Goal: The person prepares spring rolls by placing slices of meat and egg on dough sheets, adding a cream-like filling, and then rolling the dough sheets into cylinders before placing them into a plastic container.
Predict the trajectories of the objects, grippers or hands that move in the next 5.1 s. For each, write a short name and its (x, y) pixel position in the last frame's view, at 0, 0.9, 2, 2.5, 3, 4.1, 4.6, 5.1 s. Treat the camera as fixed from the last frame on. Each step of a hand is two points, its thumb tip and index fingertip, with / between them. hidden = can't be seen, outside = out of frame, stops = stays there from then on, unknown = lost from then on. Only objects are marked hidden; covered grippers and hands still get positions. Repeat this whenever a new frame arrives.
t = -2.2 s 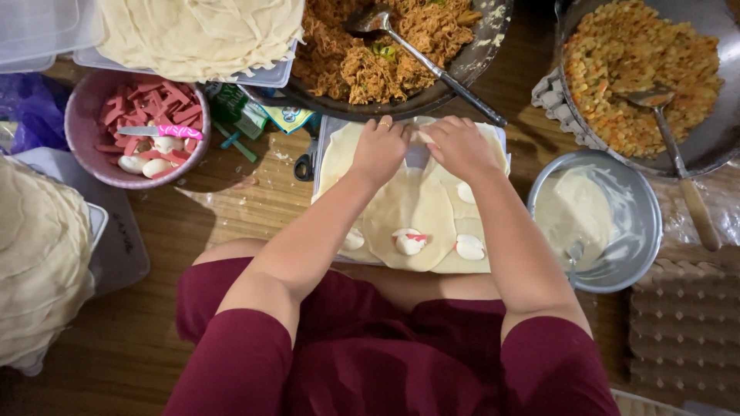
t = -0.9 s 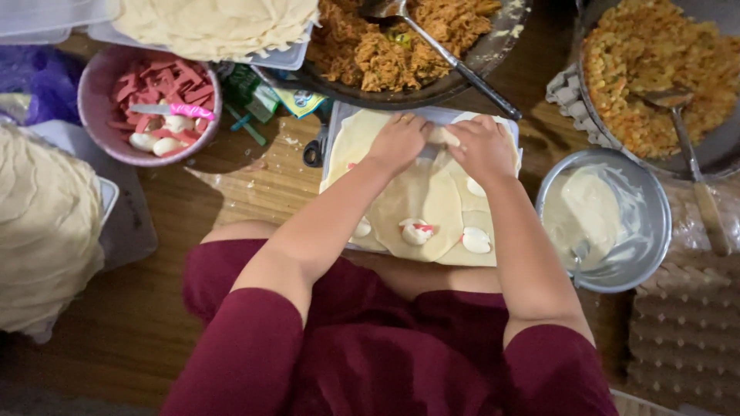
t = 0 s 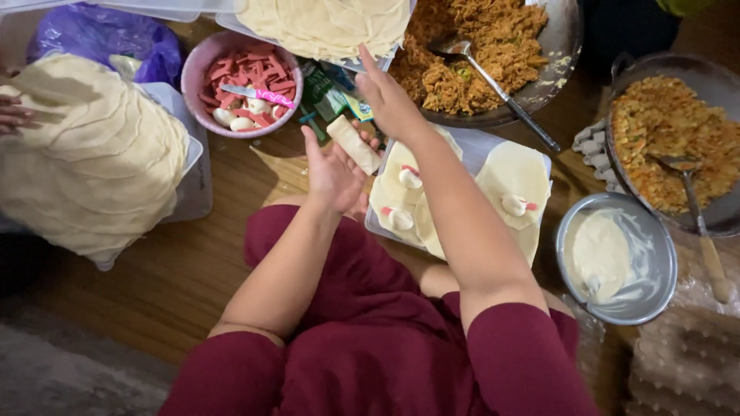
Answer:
rolled spring roll: (354, 144) (355, 146) (376, 157) (500, 210) outside outside outside outside
left hand: (303, 126)/(357, 126) (298, 133)/(356, 118) (313, 133)/(386, 131) (384, 90)/(351, 44) (354, 116)/(357, 119) (346, 149)/(348, 148) (347, 161)/(352, 159) (346, 157)/(350, 155)
right hand: (357, 75)/(363, 44) (354, 200)/(341, 127) (376, 198)/(373, 148) (502, 207)/(501, 182) outside outside outside outside

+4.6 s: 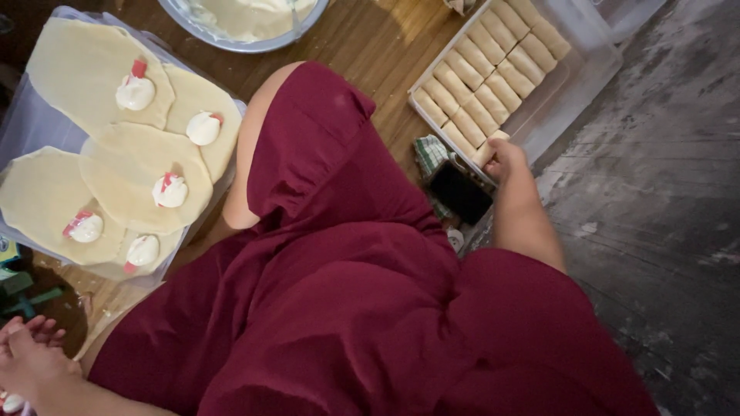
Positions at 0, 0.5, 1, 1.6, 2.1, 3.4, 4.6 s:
rolled spring roll: (491, 147) (493, 156) (503, 151) (451, 176) hidden hidden hidden
dough sheet with egg and meat filling: (146, 177) (146, 177) (146, 177) (146, 177) (130, 180) (123, 173) (118, 176)
left hand: (18, 328)/(20, 318) (13, 329)/(16, 318) (11, 333)/(15, 322) (59, 294)/(36, 280) (152, 243)/(136, 240) (97, 242)/(99, 244) (124, 229)/(101, 219)
right hand: (490, 140)/(491, 144) (489, 157)/(493, 159) (501, 144)/(507, 148) (410, 54)/(418, 46) (164, 218)/(164, 209) (123, 162)/(128, 152) (96, 209)/(104, 202)

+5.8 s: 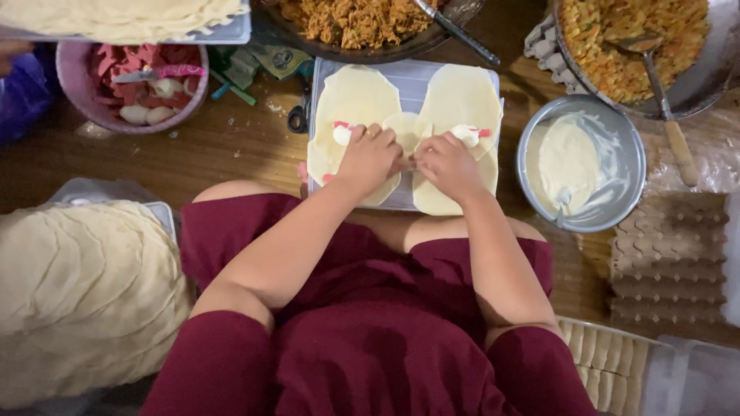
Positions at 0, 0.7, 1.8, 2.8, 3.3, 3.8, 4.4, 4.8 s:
dough sheet with egg and meat filling: (407, 144) (411, 134) (440, 115) (674, 338) outside hidden hidden hidden
left hand: (401, 166)/(394, 153) (403, 150)/(400, 136) (442, 107)/(460, 97) (532, 245)/(559, 228) (373, 149)/(377, 144) (317, 103)/(315, 98) (324, 147)/(322, 138) (323, 120)/(320, 122)
right hand: (417, 167)/(420, 163) (423, 154)/(417, 135) (441, 100)/(450, 80) (681, 350)/(679, 326) (585, 415)/outside (621, 407)/outside (363, 157)/(364, 150) (363, 123)/(365, 119)

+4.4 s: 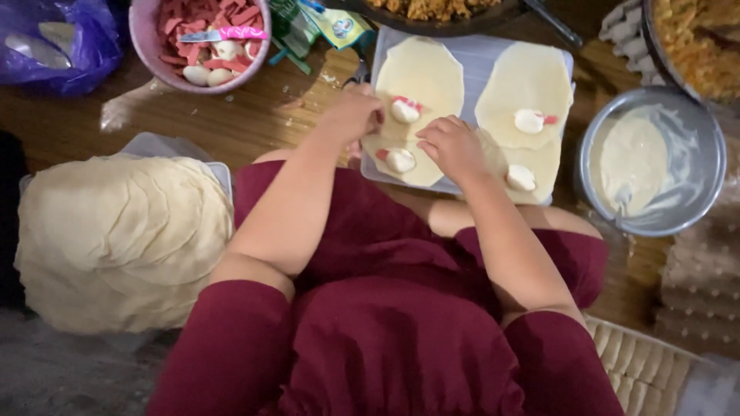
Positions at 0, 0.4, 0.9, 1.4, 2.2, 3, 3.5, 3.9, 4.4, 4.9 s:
dough sheet with egg and meat filling: (421, 83) (415, 75) (418, 75) (428, 79) (423, 74) (424, 76) (426, 73) (425, 76) (426, 74) (427, 70)
left hand: (379, 130)/(378, 122) (382, 104)/(379, 105) (376, 83)/(370, 84) (404, 92)/(404, 94) (401, 112)/(404, 91) (406, 101)/(405, 95) (416, 97)/(411, 90) (407, 120)/(412, 87) (409, 91)/(403, 83) (410, 85)/(403, 55)
right hand: (419, 144)/(422, 138) (423, 109)/(426, 106) (400, 109)/(397, 95) (436, 115)/(440, 92) (421, 106)/(423, 105) (418, 112)/(423, 94) (439, 87)/(438, 76) (439, 92)/(437, 72) (423, 100)/(430, 89) (428, 93)/(430, 78)

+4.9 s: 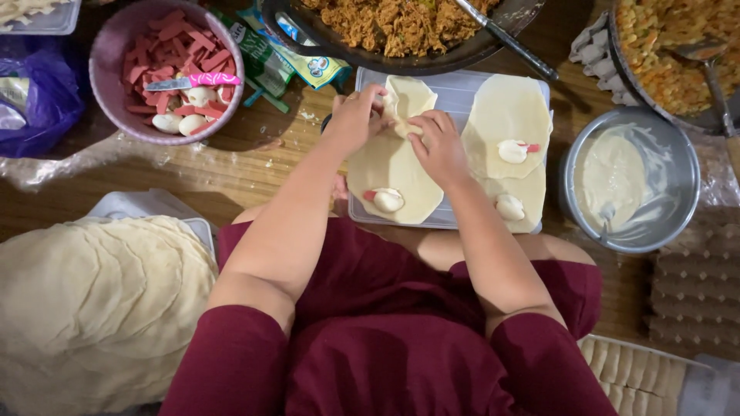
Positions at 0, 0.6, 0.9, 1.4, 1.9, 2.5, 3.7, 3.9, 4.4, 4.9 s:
dough sheet with egg and meat filling: (407, 110) (409, 115) (406, 110) (402, 115) (407, 112) (406, 108) (412, 99) (409, 103) (414, 94) (429, 98)
left hand: (391, 127)/(382, 98) (398, 127)/(392, 127) (412, 152)/(410, 140) (389, 158)/(387, 132) (389, 133)/(386, 123) (392, 133)/(388, 113) (398, 110)/(395, 100) (393, 119)/(390, 104) (393, 88)/(398, 82) (415, 116)/(419, 87)
right hand: (411, 136)/(412, 121) (431, 116)/(426, 105) (426, 115)/(422, 109) (407, 135)/(411, 127) (402, 149)/(411, 131) (415, 139)/(413, 118) (421, 116)/(416, 97) (421, 128)/(417, 102) (435, 92)/(430, 93) (435, 96)/(448, 67)

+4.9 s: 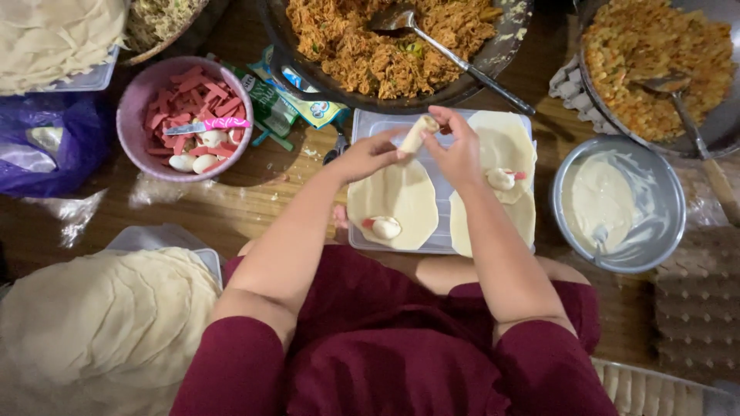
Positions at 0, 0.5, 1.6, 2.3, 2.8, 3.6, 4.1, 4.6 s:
dough sheet with egg and meat filling: (416, 136) (470, 191) outside outside hidden hidden hidden hidden
dough sheet with egg and meat filling: (392, 206) (392, 206) (392, 206) (392, 206) (392, 206) (388, 193) (389, 184) (387, 175)
left hand: (404, 152)/(407, 127) (407, 157)/(493, 164) (400, 219)/(407, 206) (322, 166)/(319, 170) (303, 178)/(304, 176) (355, 223)/(349, 221) (364, 229)/(355, 218) (357, 205)/(351, 204)
right hand: (422, 135)/(431, 110) (450, 270)/(476, 186) outside outside outside (384, 247)/(388, 241) (389, 227)/(392, 224) (372, 212)/(372, 207)

